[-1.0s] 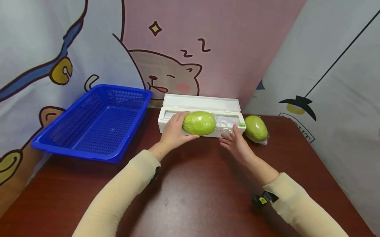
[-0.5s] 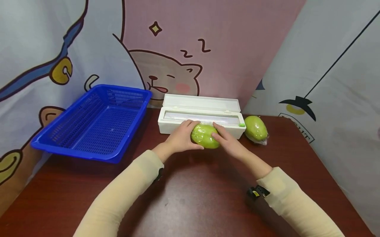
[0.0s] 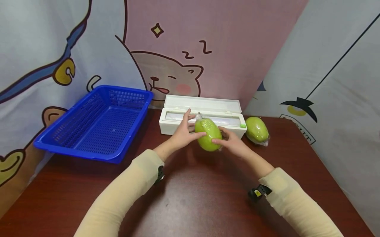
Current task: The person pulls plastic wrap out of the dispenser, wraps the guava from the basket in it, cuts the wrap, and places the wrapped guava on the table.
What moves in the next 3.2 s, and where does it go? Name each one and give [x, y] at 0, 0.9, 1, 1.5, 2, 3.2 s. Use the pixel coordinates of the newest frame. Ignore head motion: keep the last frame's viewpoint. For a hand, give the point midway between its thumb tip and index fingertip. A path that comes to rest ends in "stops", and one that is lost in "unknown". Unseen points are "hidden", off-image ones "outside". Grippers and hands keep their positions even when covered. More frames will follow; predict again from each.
green guava in plastic wrap: [208, 134] [223, 127] [230, 127] [260, 124] [281, 126] [281, 135]
left hand: [203, 122] [222, 127] [227, 126] [257, 127] [280, 133] [282, 141]
right hand: [218, 133] [234, 126] [240, 125] [274, 125] [295, 129] [300, 138]

